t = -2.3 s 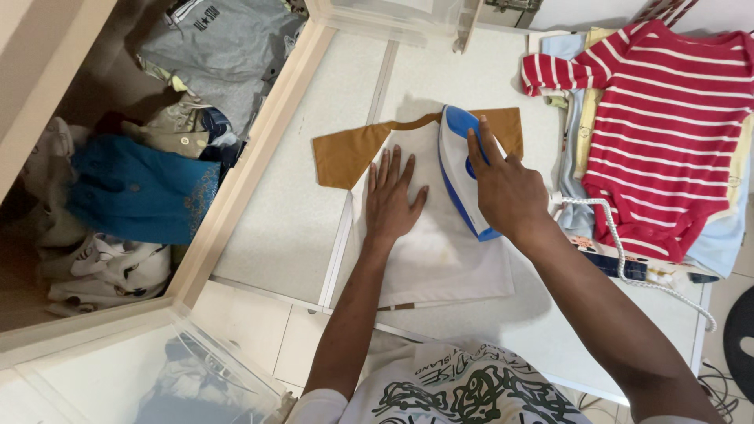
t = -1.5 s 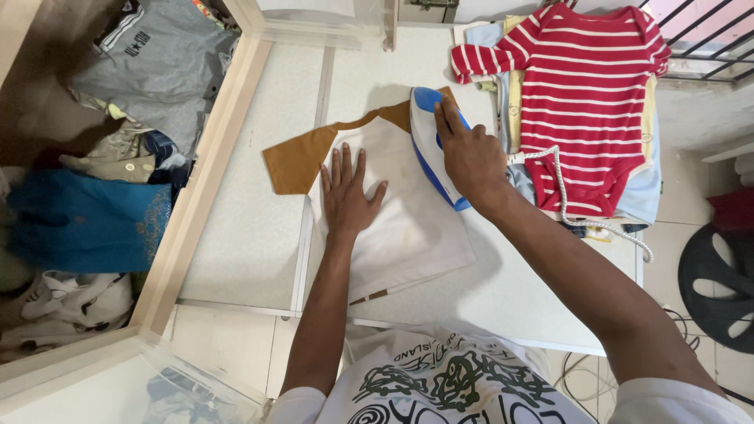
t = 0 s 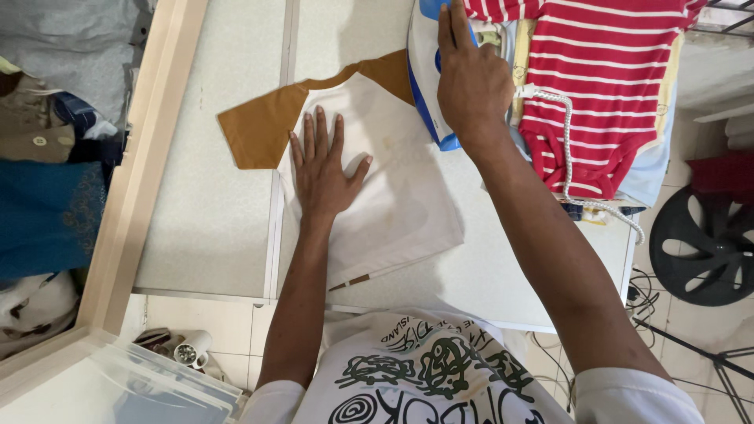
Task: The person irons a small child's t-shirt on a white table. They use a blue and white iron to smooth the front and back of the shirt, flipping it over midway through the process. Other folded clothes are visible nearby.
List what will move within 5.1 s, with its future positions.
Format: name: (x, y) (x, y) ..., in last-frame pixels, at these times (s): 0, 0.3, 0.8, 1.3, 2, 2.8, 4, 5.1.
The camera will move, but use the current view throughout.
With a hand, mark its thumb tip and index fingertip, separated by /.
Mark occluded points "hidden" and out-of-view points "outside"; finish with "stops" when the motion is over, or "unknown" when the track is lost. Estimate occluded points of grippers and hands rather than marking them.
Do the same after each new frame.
blue and white iron: (438, 68) (434, 70) (429, 76) (403, 134) (389, 117) (413, 166) (405, 112) (397, 143)
white child's t-shirt with brown sleeves: (363, 171) (363, 171) (363, 171) (363, 171) (363, 171) (361, 168) (360, 154) (359, 156)
left hand: (369, 159)/(337, 116) (366, 158)/(335, 116) (362, 156)/(330, 116) (361, 155)/(331, 115) (344, 159)/(329, 133) (364, 182)/(343, 148) (409, 245)/(405, 209) (400, 243)/(397, 210)
right hand: (463, 70)/(450, 8) (459, 72)/(445, 12) (466, 85)/(442, 21) (433, 131)/(409, 82) (413, 117)/(386, 63) (425, 180)/(410, 129) (416, 111)/(395, 60) (418, 141)/(391, 93)

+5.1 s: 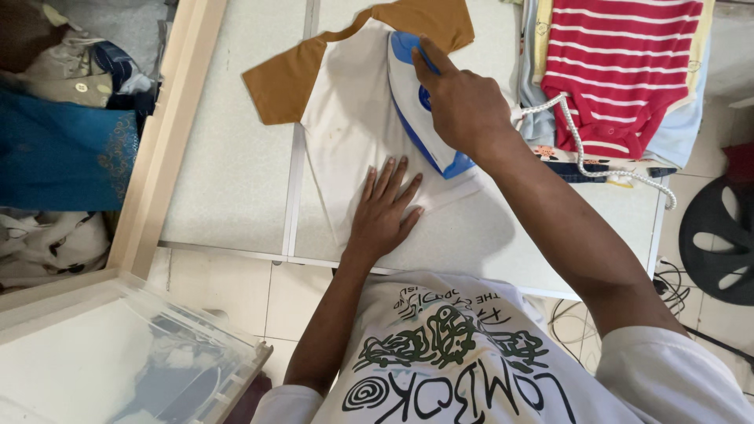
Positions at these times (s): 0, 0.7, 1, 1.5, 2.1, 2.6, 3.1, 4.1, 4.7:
blue and white iron: (425, 102) (436, 129) (428, 94) (450, 56) (491, 55) (429, 116) (404, 94) (407, 162) (416, 210)
white child's t-shirt with brown sleeves: (383, 121) (383, 124) (383, 124) (389, 129) (392, 136) (395, 130) (390, 128) (382, 127) (379, 136)
left hand: (422, 210)/(420, 176) (421, 215)/(420, 182) (420, 218)/(421, 189) (420, 222)/(421, 190) (408, 180)/(404, 153) (384, 154)/(368, 120) (364, 126)/(347, 91) (353, 93)/(341, 61) (344, 103)/(338, 73)
right hand: (446, 101)/(421, 50) (449, 136)/(433, 86) (442, 94)/(427, 40) (474, 45)/outside (525, 50)/outside (462, 116)/(425, 69) (410, 97)/(400, 46) (447, 173)/(398, 126) (454, 221)/(393, 201)

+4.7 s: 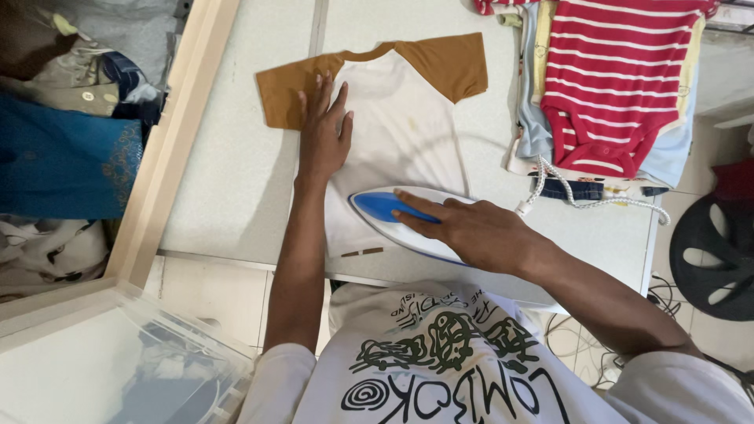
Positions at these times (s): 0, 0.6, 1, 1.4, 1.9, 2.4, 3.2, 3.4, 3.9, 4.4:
blue and white iron: (418, 220) (379, 161) (347, 113) (322, 136) (280, 113) (266, 122) (263, 119) (269, 105) (305, 91) (347, 81)
left hand: (349, 114)/(344, 85) (345, 186)/(341, 160) (345, 188)/(338, 162) (341, 201)/(336, 177) (347, 219)/(338, 190) (348, 221)/(341, 194) (350, 221)/(340, 194) (351, 221)/(341, 193) (356, 222)/(343, 192) (390, 221)/(378, 185)
right hand: (455, 232)/(396, 211) (396, 164)/(368, 126) (362, 111)/(331, 69) (342, 134)/(302, 102) (295, 97)/(243, 71) (282, 108)/(231, 81) (278, 103)/(223, 79) (285, 89)/(232, 67) (320, 75)/(278, 43) (353, 69)/(324, 25)

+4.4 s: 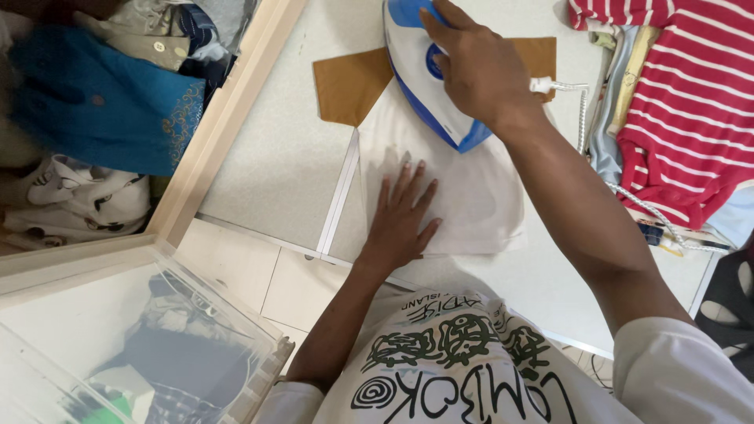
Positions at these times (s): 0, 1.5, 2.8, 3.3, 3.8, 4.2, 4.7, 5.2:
blue and white iron: (432, 71) (428, 124) (419, 184) (432, 175) (414, 113) (403, 82) (409, 106) (426, 174)
white child's t-shirt with brown sleeves: (438, 147) (458, 124) (458, 128) (456, 135) (450, 121) stops
left hand: (439, 220)/(434, 181) (346, 107)/(351, 82) (343, 104)/(345, 76) (344, 104)/(339, 95) (361, 113)/(354, 87) (364, 107)/(353, 86) (363, 104)/(354, 81) (373, 104)/(354, 78)
right hand: (442, 59)/(425, 9) (443, 125)/(426, 79) (429, 195)/(415, 160) (450, 189)/(434, 145) (426, 118)/(412, 72) (412, 79)/(396, 30) (421, 114)/(405, 58) (440, 191)/(425, 140)

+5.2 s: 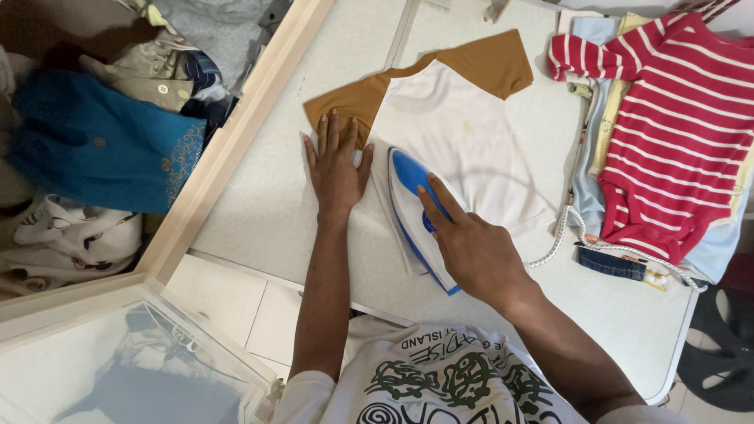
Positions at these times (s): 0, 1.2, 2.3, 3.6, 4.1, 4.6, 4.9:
blue and white iron: (425, 218) (393, 123) (428, 194) (412, 135) (432, 183) (438, 211) (436, 199)
white child's t-shirt with brown sleeves: (445, 163) (430, 154) (428, 157) (427, 156) (425, 159) stops
left hand: (371, 147)/(353, 122) (353, 157)/(358, 121) (379, 155)/(356, 123) (371, 127)/(367, 94) (368, 128)/(365, 95) (361, 133)/(365, 97) (382, 129)/(377, 101)
right hand: (439, 235)/(425, 186) (401, 123)/(389, 72) (438, 203)/(431, 163) (421, 136)/(406, 83) (445, 193)/(428, 141) (451, 221)/(434, 172) (445, 211)/(435, 160)

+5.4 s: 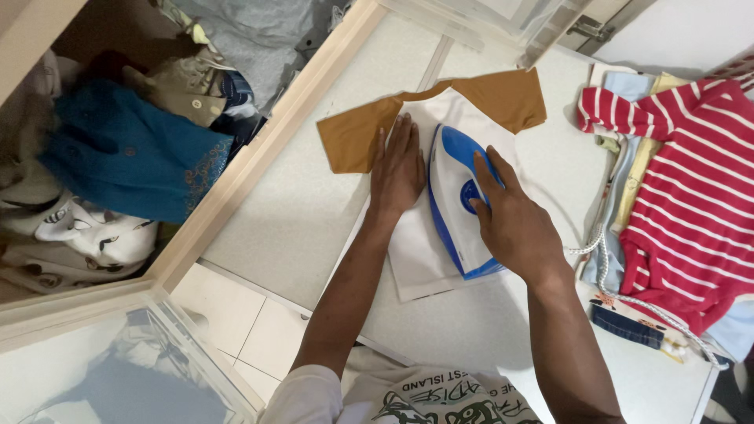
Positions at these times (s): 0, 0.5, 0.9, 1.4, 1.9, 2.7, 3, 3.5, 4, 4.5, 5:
blue and white iron: (464, 200) (457, 153) (461, 183) (472, 230) (480, 173) (475, 152) (474, 154) (493, 193) (513, 240) (490, 159) (500, 141)
left hand: (418, 152)/(411, 125) (415, 153)/(409, 123) (414, 152)/(410, 122) (413, 152)/(409, 122) (424, 152)/(421, 125) (426, 154)/(414, 125) (434, 150)/(430, 116) (439, 149)/(435, 118) (443, 149)/(438, 114) (442, 147)/(436, 115) (446, 152)/(442, 119)
right hand: (474, 203)/(477, 155) (462, 151)/(461, 105) (466, 186)/(467, 139) (480, 238)/(479, 193) (489, 176)/(489, 133) (481, 154)/(482, 104) (478, 150)/(480, 99) (507, 201)/(501, 149) (525, 247)/(525, 192) (497, 163)/(506, 118) (512, 144)/(516, 90)

